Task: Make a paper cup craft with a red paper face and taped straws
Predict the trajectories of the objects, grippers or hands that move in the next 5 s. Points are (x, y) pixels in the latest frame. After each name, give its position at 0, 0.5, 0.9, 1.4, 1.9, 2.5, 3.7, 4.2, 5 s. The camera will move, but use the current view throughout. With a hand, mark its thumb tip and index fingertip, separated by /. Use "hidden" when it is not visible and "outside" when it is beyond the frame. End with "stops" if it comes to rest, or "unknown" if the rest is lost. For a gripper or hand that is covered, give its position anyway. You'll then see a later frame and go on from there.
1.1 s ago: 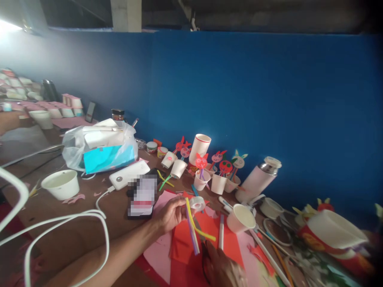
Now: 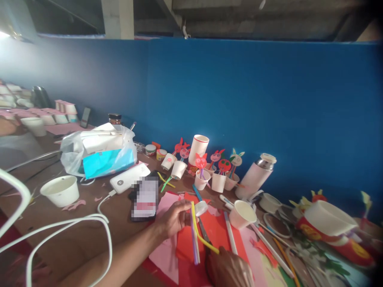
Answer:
bundle of yellow, purple and white straws: (195, 233) (189, 220) (185, 216) (175, 206) (181, 214) (192, 234) (200, 198) (213, 210) (212, 208)
roll of clear tape: (201, 208) (193, 200) (187, 197) (176, 188) (186, 193) (199, 208) (204, 215) hidden hidden
black-handled scissors: (207, 244) (206, 241) (204, 239) (204, 241) (207, 247) (210, 256) stops
left hand: (192, 206)/(191, 206) (186, 197)/(185, 198) (182, 196)/(179, 197) (172, 188)/(169, 190) (180, 193)/(178, 193) (192, 207)/(194, 208) (189, 202)/(187, 202) (197, 212)/(202, 220) (203, 216)/(204, 230)
right hand: (219, 257)/(213, 262) (211, 253)/(211, 257) (210, 255)/(210, 256) (210, 257)/(209, 256) unknown

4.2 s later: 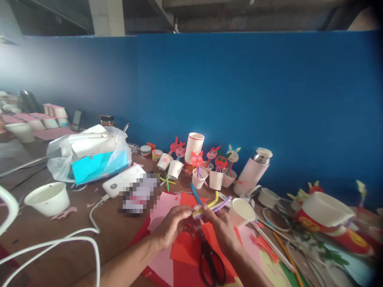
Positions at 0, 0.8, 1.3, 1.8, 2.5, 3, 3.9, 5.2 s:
bundle of yellow, purple and white straws: (209, 208) (208, 206) (203, 201) (202, 202) (199, 204) stops
left hand: (194, 211)/(199, 219) (199, 215)/(201, 229) (198, 212)/(203, 215) (201, 216)/(202, 228) (198, 213)/(199, 224) (198, 211)/(200, 221) (199, 211)/(201, 223) (198, 213)/(204, 219)
right hand: (205, 206)/(202, 218) (200, 209)/(198, 218) (199, 207)/(197, 215) (204, 203)/(204, 210) (200, 206)/(199, 214) (208, 202)/(208, 213) (209, 201)/(211, 206) (202, 204)/(201, 209)

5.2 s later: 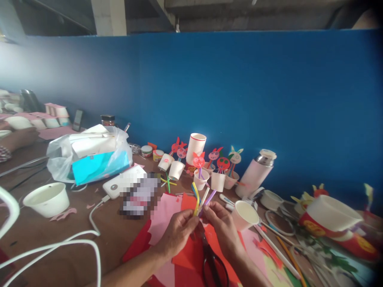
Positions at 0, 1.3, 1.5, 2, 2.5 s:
bundle of yellow, purple and white straws: (200, 205) (196, 212) (196, 212) (196, 213) (193, 210)
left hand: (200, 216)/(206, 222) (203, 217)/(199, 225) stops
right hand: (204, 207)/(203, 212) (214, 210)/(204, 200) (209, 209)/(207, 206) (205, 212)/(201, 213) (203, 212)/(202, 217)

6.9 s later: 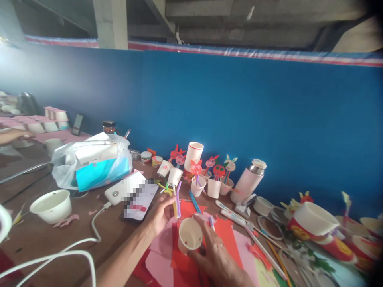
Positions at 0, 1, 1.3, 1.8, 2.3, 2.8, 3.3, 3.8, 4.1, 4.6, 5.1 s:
bundle of yellow, purple and white straws: (177, 200) (186, 202) (203, 197) (214, 198) (218, 199) (220, 204) (216, 207) (209, 212) (206, 214) (204, 214) (200, 215)
white paper cup with red paper face: (190, 236) (192, 239) (192, 239) (194, 237) (194, 222) (192, 217) stops
left hand: (177, 197)/(174, 195) (182, 201)/(187, 205) (184, 207)/(186, 209) (194, 261)/(200, 230) (198, 240)/(195, 209) (197, 229)/(192, 203) (190, 225)/(190, 199) (196, 227)/(192, 202) (199, 228)/(193, 205) (194, 228)/(193, 203) (197, 227)/(192, 204)
right hand: (195, 252)/(194, 218) (193, 211)/(184, 206) (214, 195)/(212, 196) (226, 195)/(222, 199) (233, 195)/(228, 195) (231, 198)/(227, 191) (226, 202)/(220, 198) (217, 213)/(210, 210) (213, 216)/(205, 214) (210, 220)/(201, 215) (202, 218)/(197, 215)

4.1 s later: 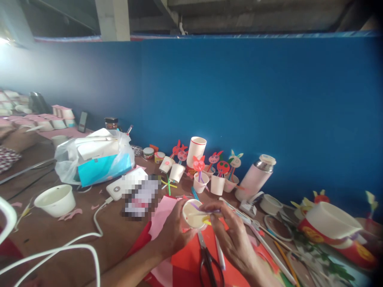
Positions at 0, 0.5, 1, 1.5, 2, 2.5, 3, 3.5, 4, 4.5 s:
white paper cup with red paper face: (193, 214) (193, 214) (191, 214) (191, 213) (191, 216) (192, 216) (192, 218) (192, 216) (193, 216) (198, 223)
left hand: (199, 226)/(193, 203) (194, 226)/(193, 200) (197, 225)/(192, 201) (198, 225)/(190, 200) (201, 228)/(194, 204) (202, 232)/(194, 202) (205, 235)/(199, 207) (205, 231)/(198, 205) (205, 232)/(199, 204) (196, 232)/(197, 204)
right hand: (214, 216)/(205, 213) (210, 220)/(200, 214) (202, 217)/(196, 214) (202, 215)/(201, 208) (198, 214)/(197, 213) (200, 214)/(195, 213) (196, 215)/(199, 218) (198, 214)/(196, 215) (198, 213)/(196, 215) (200, 212)/(197, 212)

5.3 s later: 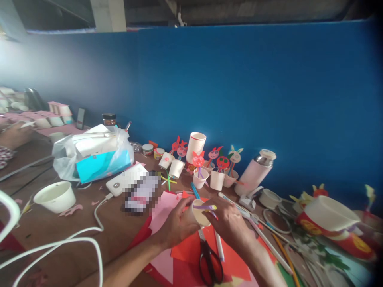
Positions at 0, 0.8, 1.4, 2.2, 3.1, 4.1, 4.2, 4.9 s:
bundle of yellow, purple and white straws: (206, 208) (203, 200) (204, 201) (204, 198) (203, 200) (205, 205) (201, 198) (203, 200)
white paper cup with red paper face: (199, 214) (203, 221) (202, 222) (199, 218) (198, 217) (196, 209) (193, 205) (197, 211)
left hand: (202, 226)/(196, 200) (200, 234)/(197, 204) (199, 234)/(198, 206) (196, 228)/(194, 203) (196, 227)/(195, 204) (195, 220)/(191, 197) (194, 217)/(189, 195) (199, 222)/(193, 199)
right hand: (207, 210)/(202, 209) (204, 207)/(205, 215) (205, 209)/(206, 218) (204, 205)/(205, 212) (205, 203)/(204, 203) (201, 211)/(200, 213) (201, 211)/(200, 205) (208, 196)/(206, 197)

